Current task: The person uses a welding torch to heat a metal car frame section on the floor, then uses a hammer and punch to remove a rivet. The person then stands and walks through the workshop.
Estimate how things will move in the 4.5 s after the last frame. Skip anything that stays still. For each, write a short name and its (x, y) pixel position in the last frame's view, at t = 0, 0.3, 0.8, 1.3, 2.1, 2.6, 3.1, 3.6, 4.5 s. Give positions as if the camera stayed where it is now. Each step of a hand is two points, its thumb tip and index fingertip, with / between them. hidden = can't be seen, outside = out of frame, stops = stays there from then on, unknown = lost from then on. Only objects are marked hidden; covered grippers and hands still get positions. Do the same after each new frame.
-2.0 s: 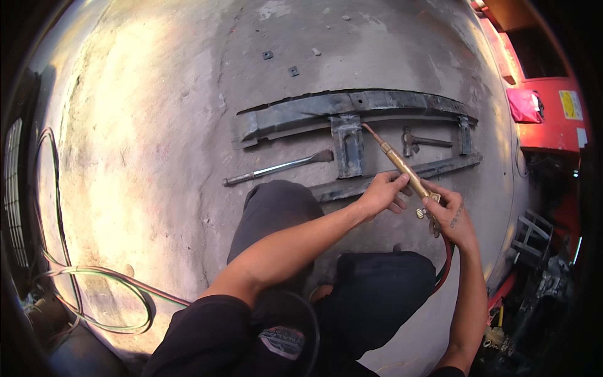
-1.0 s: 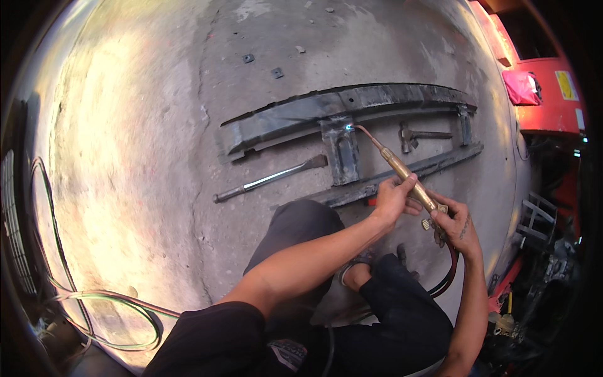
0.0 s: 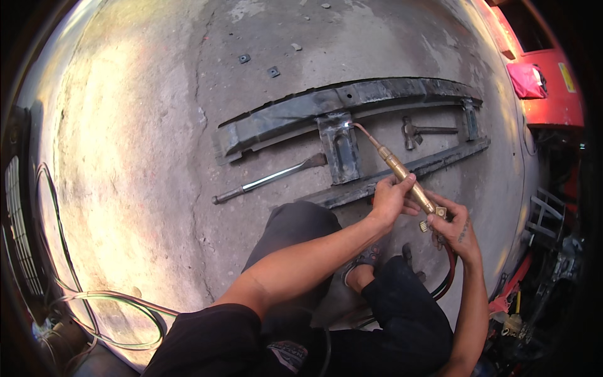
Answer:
brass welding torch: (397, 168) (397, 167) (398, 168) (400, 173) (452, 241) (422, 265) (415, 262) (407, 273) (407, 273)
metal car bumper frame: (356, 96) (356, 96) (356, 96) (356, 96) (356, 96) (364, 86) (377, 87) (392, 86) (371, 77)
left hand: (412, 173)/(413, 184) (413, 173)/(414, 184) (414, 174)/(416, 186) (414, 178)/(414, 187) (392, 236)/(389, 225) (301, 211)/(294, 195) (299, 216)/(288, 198) (308, 172)/(277, 129) (269, 52)/(241, 47)
right hand: (431, 217)/(428, 194) (432, 216)/(429, 195) (433, 217)/(430, 195) (421, 230)/(424, 197) (436, 270)/(436, 261) (418, 282)/(407, 282) (415, 265)/(422, 267) (429, 190)/(434, 181) (391, 72)/(395, 62)

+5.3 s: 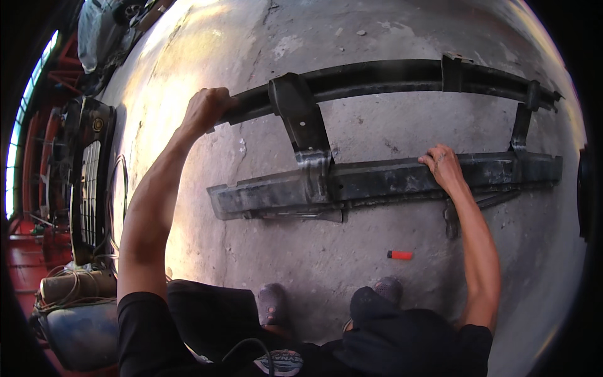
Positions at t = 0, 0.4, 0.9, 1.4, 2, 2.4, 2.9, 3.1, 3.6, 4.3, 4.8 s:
metal car bumper frame: (396, 179) (385, 161) stops
ball-peen hammer: (454, 215) (454, 215) (466, 207) (457, 264) hidden (131, 137) (363, 190) (351, 173) (330, 152) (191, 0) (102, 29)
long steel chisel: (306, 217) (306, 217) (295, 219) (282, 239) (170, 180) (250, 193) (249, 148) (252, 135) (252, 118) (265, 116) (273, 120)
left hand: (236, 99)/(231, 103) (302, 140)/(302, 135) (291, 226)/(297, 217) (267, 245)/(275, 237) (160, 183)/(176, 184) (251, 183)/(268, 184) (244, 132)/(262, 132) (264, 113)/(263, 125) (260, 94)/(267, 115) (269, 100)/(272, 119) (272, 105)/(276, 118)
right hand: (424, 157)/(431, 158) (486, 206)/(484, 189) (482, 219)/(482, 203) (469, 293)/(475, 289) outside (264, 366)/(310, 351) (381, 285)/(386, 283) (375, 269)/(380, 268) (376, 257)/(381, 255) (321, 88)/(340, 79) (254, 58)/(266, 56)

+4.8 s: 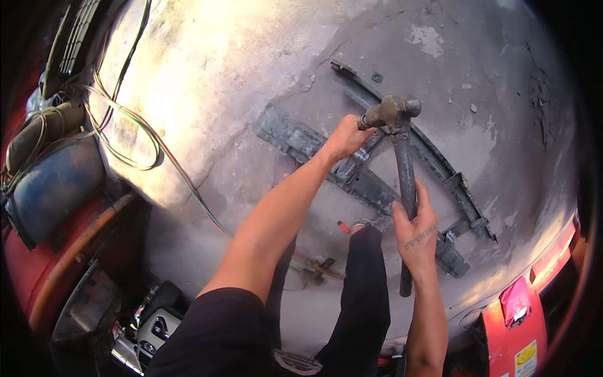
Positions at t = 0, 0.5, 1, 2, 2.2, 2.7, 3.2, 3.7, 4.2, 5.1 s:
ball-peen hammer: (405, 174) (552, 245) (445, 212) (416, 269) (418, 267) (428, 229) (539, 323) (464, 265) (459, 271) (453, 265)
long steel chisel: (361, 125) (367, 124) (341, 112) (395, 152) (400, 158) (401, 167) (406, 166) (408, 188) (410, 163) (404, 233)
left hand: (373, 129)/(365, 133) (374, 128)/(367, 135) (358, 116)/(350, 127) (411, 158)/(394, 167) (413, 160)/(396, 168) (409, 169)/(401, 169) (406, 171)/(402, 172) (419, 186)/(405, 186) (418, 166)/(405, 168) (412, 245)/(419, 236)
right hand: (400, 204)/(409, 182) (541, 241)/(544, 212) (417, 243)/(425, 227) (399, 293)/(401, 280) (402, 290)/(405, 276) (414, 260)/(419, 246) unknown

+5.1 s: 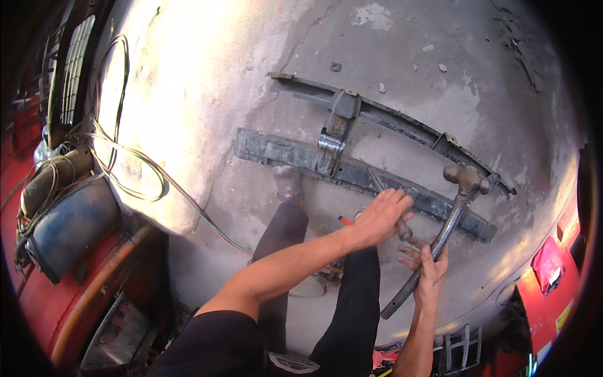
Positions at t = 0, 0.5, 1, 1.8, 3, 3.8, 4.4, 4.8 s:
metal car bumper frame: (377, 181) (377, 181) (381, 177) (381, 168) (380, 175) (387, 187) (414, 197) (403, 169)
ball-peen hammer: (449, 226) (370, 240) (334, 251) (337, 271) (343, 281) (328, 277) (346, 276) (363, 277)
long steel chisel: (390, 205) (356, 244) (326, 258) (327, 269) (334, 280) (323, 274) (340, 272) (359, 271)
left hand: (402, 217)/(407, 205) (349, 187)/(372, 173) (305, 112)/(310, 107) (280, 198)/(286, 186) (267, 199)/(275, 186) (261, 202)/(271, 189) (296, 141)/(312, 136) (330, 83)/(339, 69)
right hand: (429, 243)/(428, 242) (354, 256)/(359, 249) (321, 268)/(328, 260) (327, 269)/(330, 264) (333, 285)/(334, 280) (321, 276)/(324, 271) (337, 278)/(339, 272) (356, 280)/(357, 273)

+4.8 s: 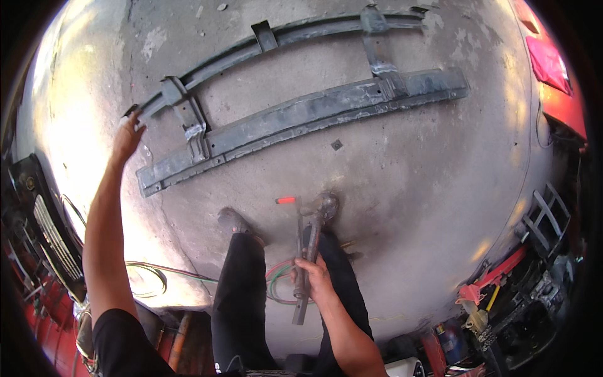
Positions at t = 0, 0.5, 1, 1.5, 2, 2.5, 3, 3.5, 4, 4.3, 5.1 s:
metal car bumper frame: (297, 115) (310, 118) stops
ball-peen hammer: (312, 253) (375, 261) (424, 171) (474, 111) (484, 67) (480, 41) (456, 14) hidden (485, 13) (514, 60) (511, 48)
long steel chisel: (300, 250) (359, 265) (408, 179) (355, 12) (362, 24) (353, 25) (388, 30) (388, 29) (373, 23) outside (436, 38)
left hand: (148, 124)/(146, 110) (347, 319)/(367, 289) (409, 222)/(434, 195) (372, 8)/(365, 17) (373, 9)/(377, 28) (367, 10)/(370, 25) (394, 22)/(394, 25) (390, 19)/(394, 33) (383, 12)/(386, 30) outside/(410, 7) (440, 33)/(436, 40)
right hand: (298, 261)/(303, 252) (362, 279)/(361, 268) (421, 190)/(408, 185) (480, 135)/(469, 133) (501, 94)/(492, 92) (508, 74)/(497, 69) (483, 41)/(485, 42) unknown

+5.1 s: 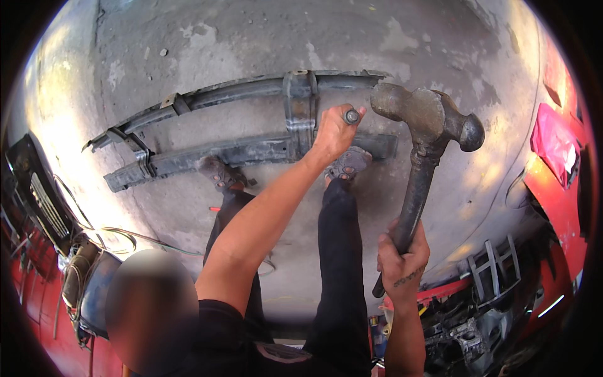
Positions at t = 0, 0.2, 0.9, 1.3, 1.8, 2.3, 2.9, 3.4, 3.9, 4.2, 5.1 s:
metal car bumper frame: (240, 153) (240, 153) (240, 153) (240, 153) (240, 153) (240, 153) (240, 153) (240, 153) (236, 154) (230, 156) (230, 159)
ball-peen hammer: (416, 188) (402, 182) (541, 276) (448, 192) (441, 212) hidden (413, 194) (331, 208) (279, 275) (286, 269) (296, 274)
long steel chisel: (349, 119) (353, 123) (353, 120) (339, 123) (349, 122) (352, 125) (356, 181) (313, 220) (265, 284) (273, 281) (286, 284)
left hand: (357, 114)/(349, 120) (357, 121)/(353, 121) (362, 114)/(353, 124) (351, 111)/(343, 124) (364, 119)/(362, 123) (361, 123)/(361, 123) (381, 192)/(375, 176) (258, 127)/(268, 91) (224, 159)/(225, 152) (222, 204)/(222, 196) (217, 242)/(223, 230)
right hand: (384, 236)/(389, 233) (383, 226)/(386, 223) (541, 308)/(545, 272) (412, 233)/(416, 229) (400, 255)/(407, 248) (520, 311)/(518, 296) (394, 212)/(391, 205) (312, 233)/(322, 221) (266, 295)/(274, 284) (273, 288)/(279, 277) (287, 278)/(290, 270)

